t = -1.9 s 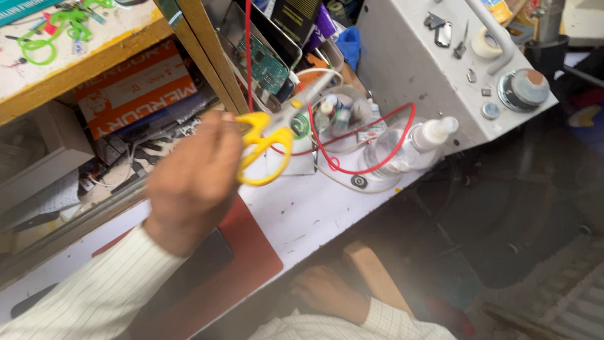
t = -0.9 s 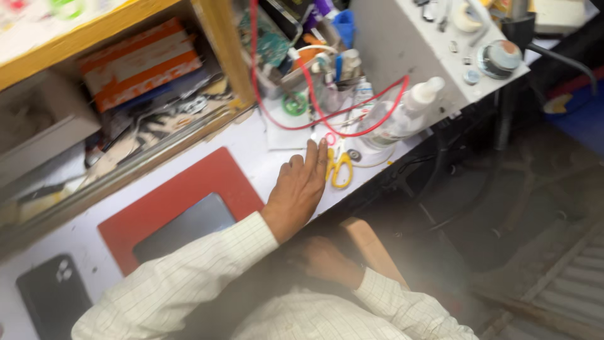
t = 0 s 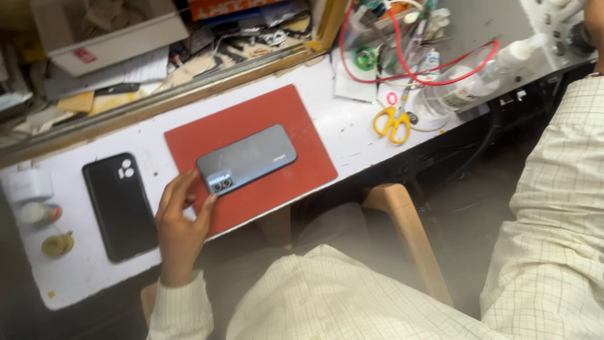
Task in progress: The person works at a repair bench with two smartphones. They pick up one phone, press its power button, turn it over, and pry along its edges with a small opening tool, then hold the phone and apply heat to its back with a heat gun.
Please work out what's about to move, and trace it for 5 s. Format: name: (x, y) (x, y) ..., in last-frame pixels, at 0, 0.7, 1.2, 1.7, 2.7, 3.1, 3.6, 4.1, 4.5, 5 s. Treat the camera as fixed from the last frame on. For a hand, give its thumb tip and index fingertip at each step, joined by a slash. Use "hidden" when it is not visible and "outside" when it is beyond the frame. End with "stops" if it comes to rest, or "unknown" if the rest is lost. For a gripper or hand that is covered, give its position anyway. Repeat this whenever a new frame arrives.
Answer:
blue smartphone: (247, 159) (247, 159) (247, 159) (247, 159) (247, 139) (251, 138) (250, 139) (250, 139) (250, 137) (245, 135)
left hand: (215, 197)/(196, 171) (254, 200)/(214, 144) (251, 199)/(211, 146) (252, 198)/(215, 147) (231, 126)/(233, 115) (218, 122)/(241, 114) (217, 124)/(243, 117) (217, 123)/(242, 115) (218, 121)/(241, 112) (215, 121)/(231, 107)

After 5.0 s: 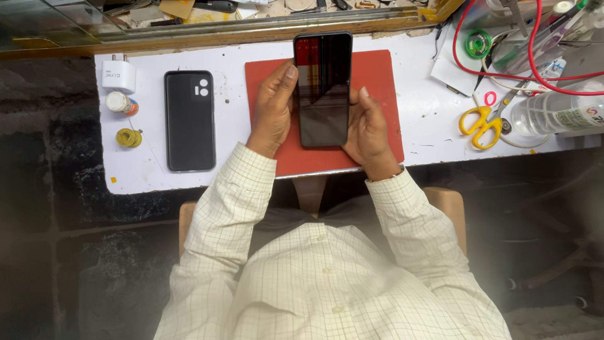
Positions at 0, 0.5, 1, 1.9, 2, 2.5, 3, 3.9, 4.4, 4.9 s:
blue smartphone: (323, 90) (322, 89) (322, 89) (347, 86) (347, 88) (321, 107) (317, 106) (292, 105) stops
left hand: (293, 68)/(312, 59) (283, 64)/(306, 55) (279, 64)/(306, 54) (283, 77)/(297, 41) (280, 75)/(291, 39) (265, 87)/(283, 57) (291, 103)/(290, 80) (272, 82)/(306, 79) (262, 78)/(309, 79) (251, 79)/(306, 70)
right hand: (364, 86)/(325, 84) (331, 105)/(328, 86) (353, 81)/(339, 100) (394, 94)/(327, 88) (394, 96)/(326, 89) (330, 157)/(329, 83) (331, 123)/(340, 84) unknown

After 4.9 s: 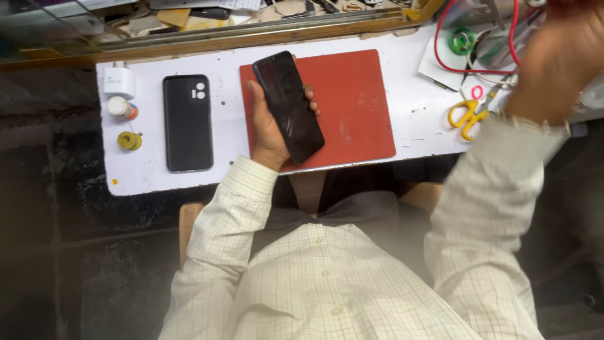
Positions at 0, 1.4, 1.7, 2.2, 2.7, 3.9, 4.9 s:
blue smartphone: (289, 107) (309, 97) (315, 94) (339, 102) (337, 109) (335, 91) (323, 96)
SIM ejector pin on black cord: hidden (395, 75) (402, 84) (408, 98) (378, 94) hidden (424, 50)
left hand: (247, 82)/(299, 73) (298, 75)/(323, 60) (314, 88)/(324, 72) (342, 113)/(354, 87) (345, 116)/(358, 93) (333, 105)/(342, 80) (281, 79)/(281, 79)

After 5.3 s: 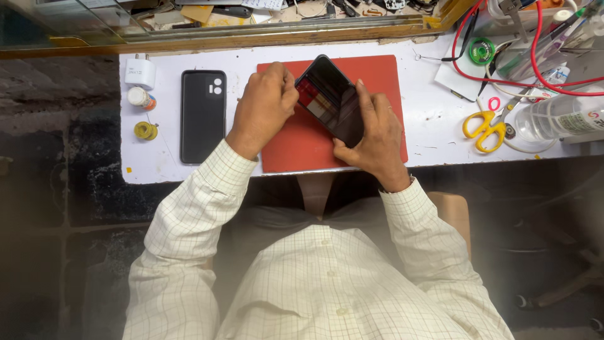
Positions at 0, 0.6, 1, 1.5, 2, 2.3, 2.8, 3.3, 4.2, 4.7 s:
blue smartphone: (333, 100) (327, 102) (328, 102) (327, 103) (330, 102) (332, 101) (333, 101) (335, 99) (343, 86) (337, 88)
black phone case: (203, 116) (203, 116) (203, 116) (203, 116) (203, 116) (203, 116) (205, 114) (188, 105) (175, 95) (175, 95)
SIM tray with white SIM card: hidden hidden hidden (291, 83) (223, 89) (193, 96) (161, 72) stops
left hand: (291, 85)/(288, 88) (294, 77)/(291, 85) (291, 74)/(291, 85) (286, 63)/(283, 74) (226, 68)/(222, 70) (196, 79)/(189, 78) (236, 139)/(202, 119) (224, 138)/(186, 133) (293, 104)/(296, 83) (314, 88)/(321, 69)
right hand: (340, 140)/(362, 79) (338, 143)/(356, 83) (336, 143)/(354, 83) (336, 143)/(354, 83) (338, 142)/(356, 83) (341, 142)/(359, 82) (342, 142)/(361, 83) (343, 141)/(363, 81) (324, 127)/(373, 76) (340, 119)/(366, 83)

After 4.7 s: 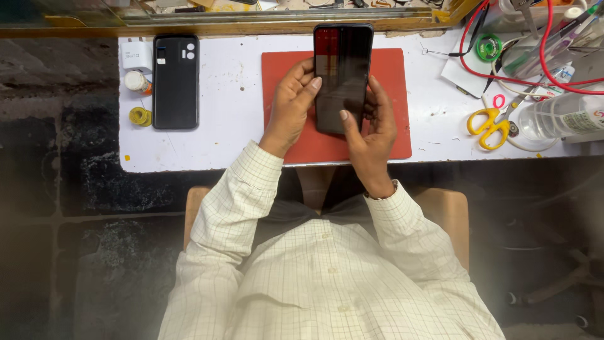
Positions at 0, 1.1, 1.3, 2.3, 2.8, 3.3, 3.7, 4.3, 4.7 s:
blue smartphone: (342, 80) (335, 79) (338, 79) (340, 81) (348, 83) (352, 86) (352, 87) (356, 84) (357, 85)
left hand: (318, 80)/(325, 61) (325, 74)/(316, 42) (325, 76)/(318, 43) (321, 76)/(319, 46) (343, 101)/(327, 43) (295, 33)/(276, 4) (297, 70)/(296, 55) stops
right hand: (343, 112)/(371, 77) (368, 77)/(351, 77) (372, 77)/(355, 80) (374, 79)/(342, 73) (380, 78)/(342, 74) (385, 79)/(332, 80) (385, 81)/(337, 80) (389, 80)/(342, 76) (390, 79)/(343, 75)

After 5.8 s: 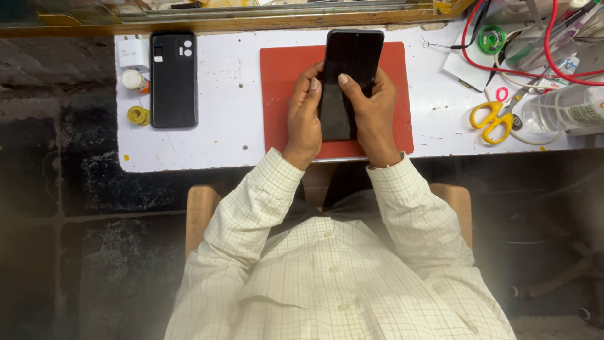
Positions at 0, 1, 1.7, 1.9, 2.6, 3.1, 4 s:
blue smartphone: (348, 83) (350, 87) (353, 80) (337, 91) (332, 104) (334, 100) (339, 60)
left hand: (313, 80)/(328, 66) (314, 81)/(333, 68) (305, 72)/(333, 53) (288, 70)/(320, 54) (286, 74)/(303, 63) (283, 74)/(302, 67) (303, 54)/(312, 45)
right hand: (346, 77)/(347, 69) (348, 79)/(348, 69) (352, 112)/(365, 76) (359, 121)/(342, 92) (346, 139)/(360, 86) (354, 124)/(364, 88) (348, 88)/(367, 59)

